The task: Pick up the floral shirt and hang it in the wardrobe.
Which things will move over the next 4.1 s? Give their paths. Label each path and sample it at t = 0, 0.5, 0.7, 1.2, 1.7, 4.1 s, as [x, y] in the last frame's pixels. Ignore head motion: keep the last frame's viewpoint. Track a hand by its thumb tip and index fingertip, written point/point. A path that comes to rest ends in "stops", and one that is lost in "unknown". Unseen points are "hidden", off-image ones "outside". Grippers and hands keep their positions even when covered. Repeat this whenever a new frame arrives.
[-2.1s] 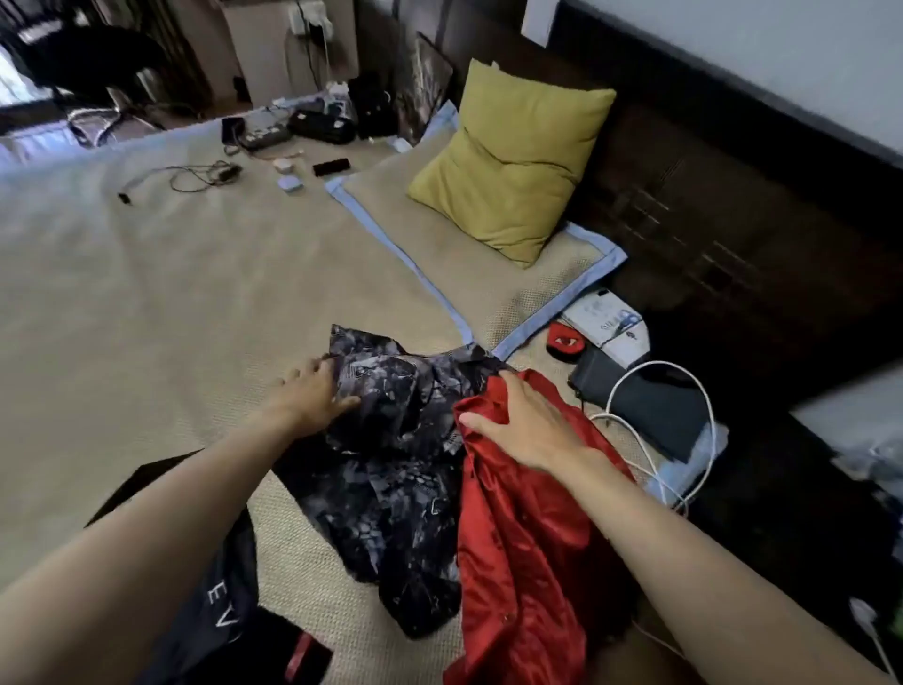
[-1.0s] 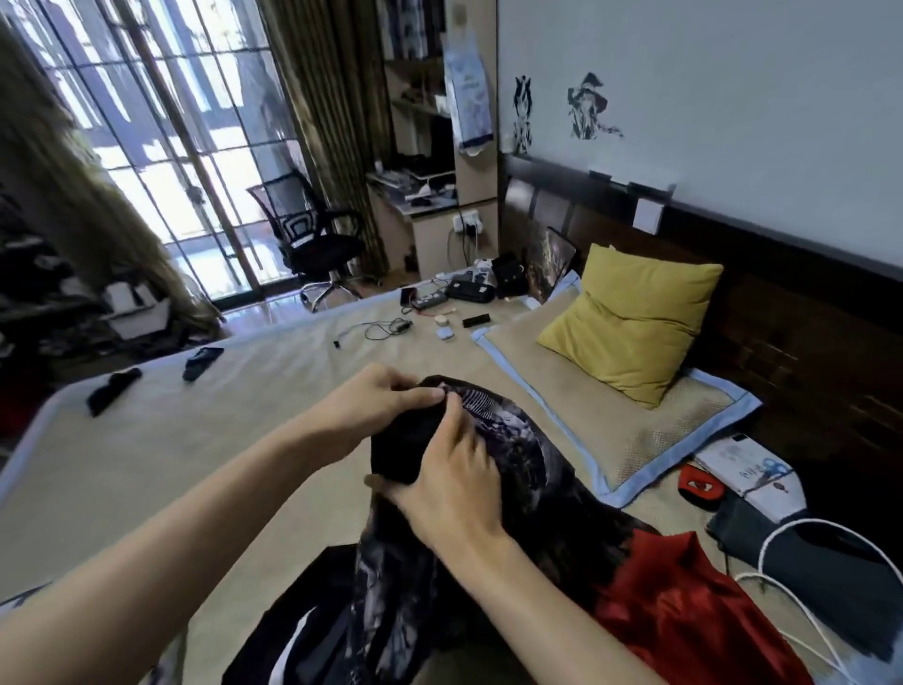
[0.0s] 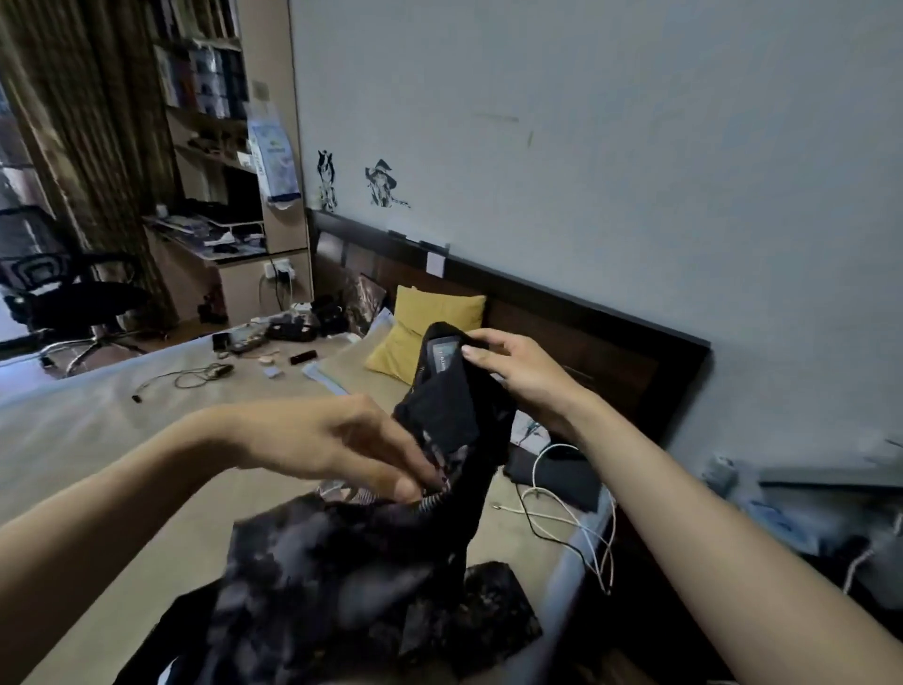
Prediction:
black and grey floral shirt: [381, 544] [492, 548] [537, 514] [656, 457] [825, 431] outside
left hand: [405, 485]/[430, 483] [508, 406]/[514, 408] [565, 348]/[547, 365] [714, 320]/[690, 328] [794, 330]/[768, 342] outside
right hand: [460, 350]/[453, 343] [572, 369]/[552, 362] [628, 367]/[610, 366] [738, 337]/[723, 326] [893, 325]/outside unknown

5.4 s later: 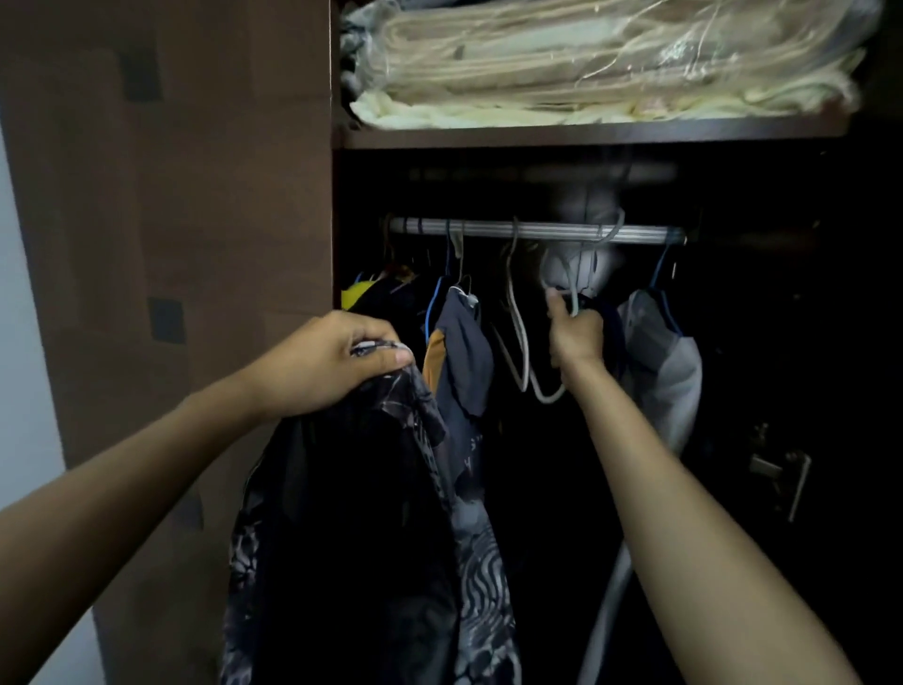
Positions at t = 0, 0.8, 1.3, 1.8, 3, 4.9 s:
black and grey floral shirt: [370, 530] [305, 665] outside outside outside outside
pale mint plastic hanger: [567, 318] [529, 656] [445, 618] [429, 519] [324, 529] [352, 470]
left hand: [414, 354]/[402, 375] [348, 356]/[342, 368] [379, 335]/[364, 367] [322, 410]/[291, 363] [261, 483]/[231, 474] [259, 415]/[250, 445]
right hand: [550, 281]/[547, 318] [581, 574]/[573, 622] [480, 527]/[451, 573] [504, 477]/[526, 476] [382, 438]/[406, 476] [343, 576]/[328, 549]

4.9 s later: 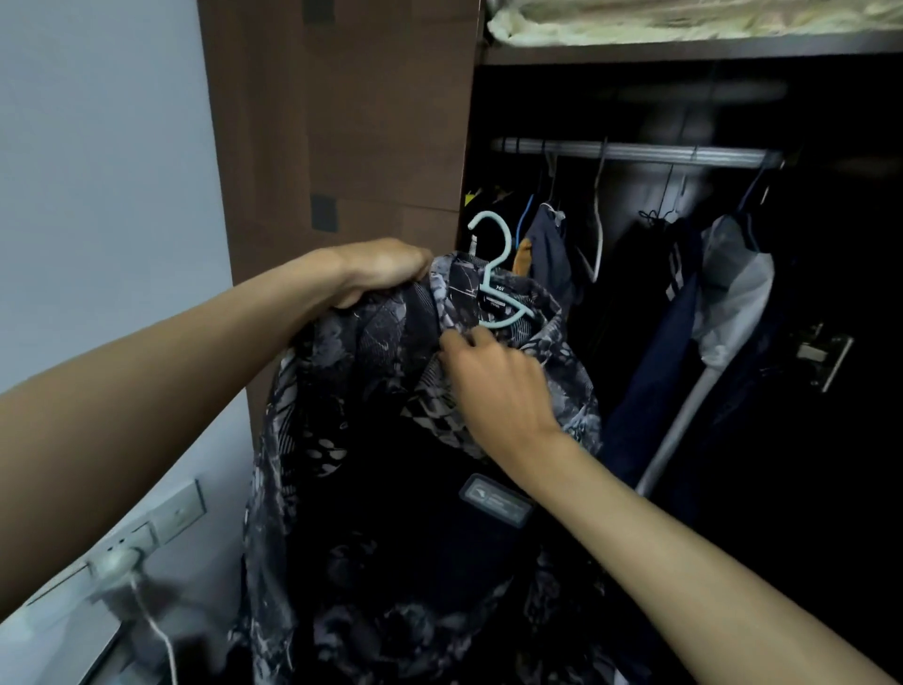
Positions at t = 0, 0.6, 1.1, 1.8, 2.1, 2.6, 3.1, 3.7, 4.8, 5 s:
black and grey floral shirt: [416, 487] [426, 496] [426, 500] [425, 486] [425, 493] [457, 500] [486, 499] [479, 493] [510, 471] [552, 455]
pale mint plastic hanger: [497, 299] [554, 289] [549, 281] [544, 269] [538, 290] [536, 344] [507, 338] [531, 320] [561, 330] [649, 357]
left hand: [423, 269]/[423, 284] [489, 336]/[500, 308] [476, 312]/[459, 322] [474, 311]/[468, 318] [463, 316]/[461, 293] [436, 313]/[422, 330] [432, 328]/[422, 347] [480, 284]/[476, 295] [507, 314]/[505, 324] [587, 316]/[592, 320]
right hand: [470, 386]/[463, 365] [482, 327]/[467, 327] [466, 339]/[470, 350] [482, 335]/[496, 330] [489, 348]/[516, 322] [548, 288]/[534, 302] [541, 276]/[532, 286] [567, 262]/[555, 277] [579, 343]/[572, 347] [676, 425]/[656, 379]

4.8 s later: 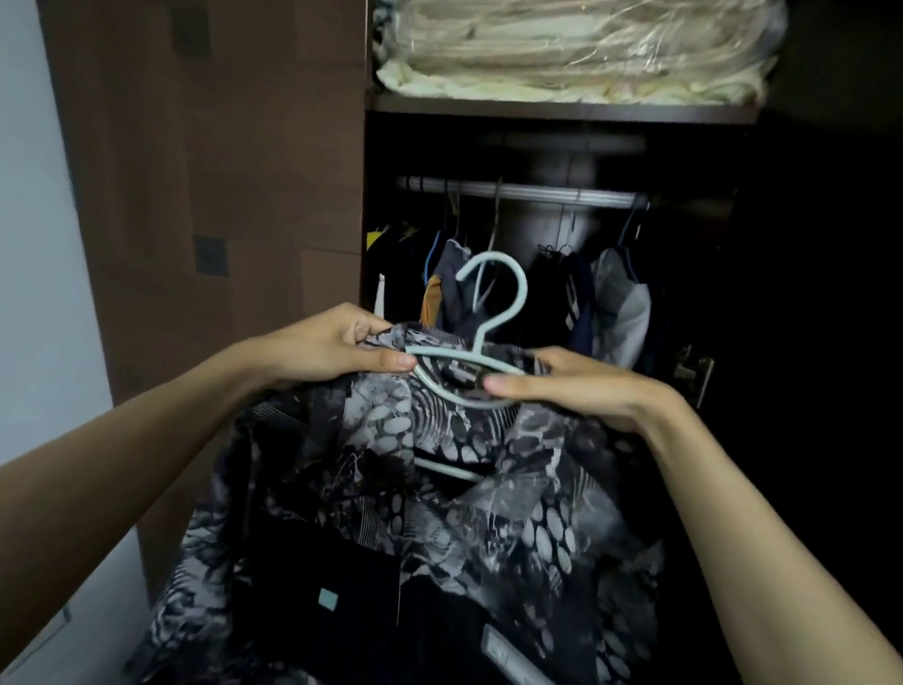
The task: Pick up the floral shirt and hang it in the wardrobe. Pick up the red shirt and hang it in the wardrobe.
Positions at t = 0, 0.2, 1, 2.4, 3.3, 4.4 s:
black and grey floral shirt: [423, 530] [462, 506] [544, 468] [509, 410] stops
pale mint plastic hanger: [466, 374] [546, 399] [584, 366] hidden hidden hidden
left hand: [411, 362]/[411, 371] [488, 359]/[495, 362] [482, 273]/[479, 302] [339, 447]/[320, 480] outside outside
right hand: [482, 389]/[478, 391] [573, 468]/[552, 423] [580, 416]/[565, 403] [477, 437]/[486, 422] outside outside

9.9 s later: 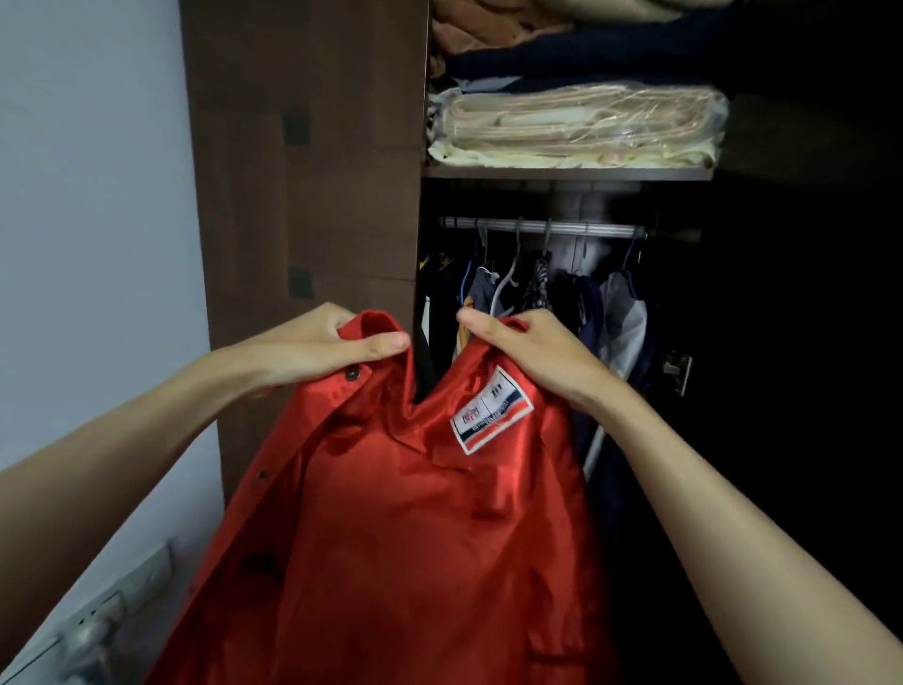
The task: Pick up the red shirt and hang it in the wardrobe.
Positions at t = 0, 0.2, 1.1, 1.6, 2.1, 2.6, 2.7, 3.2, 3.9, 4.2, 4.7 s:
red satin shirt: [409, 523] [420, 520] [405, 424] [390, 367] [357, 372] [353, 416] [346, 435] [331, 500] [305, 520] [330, 530] [324, 515]
light grey plastic hanger: [504, 287] [504, 287] [504, 287] [489, 297] [509, 289] [505, 356] [505, 366] [481, 485] [383, 551] [418, 473] [418, 448]
left hand: [409, 336]/[364, 357] [331, 301]/[299, 356] [343, 273]/[337, 309] [416, 250]/[397, 283] [396, 273]/[376, 306] [387, 274]/[357, 304] [379, 274]/[347, 303] [373, 265]/[339, 304] [393, 295]/[384, 333] [395, 343]/[343, 359] [370, 352]/[292, 372]
right hand: [464, 308]/[490, 355] [490, 347]/[520, 383] [494, 365]/[519, 389] [486, 255]/[487, 272] [515, 245]/[518, 260] [494, 336]/[492, 366] [505, 354]/[482, 369] [472, 471]/[454, 501] [335, 528]/[333, 550] [397, 448]/[377, 469] [384, 582]/[401, 575]

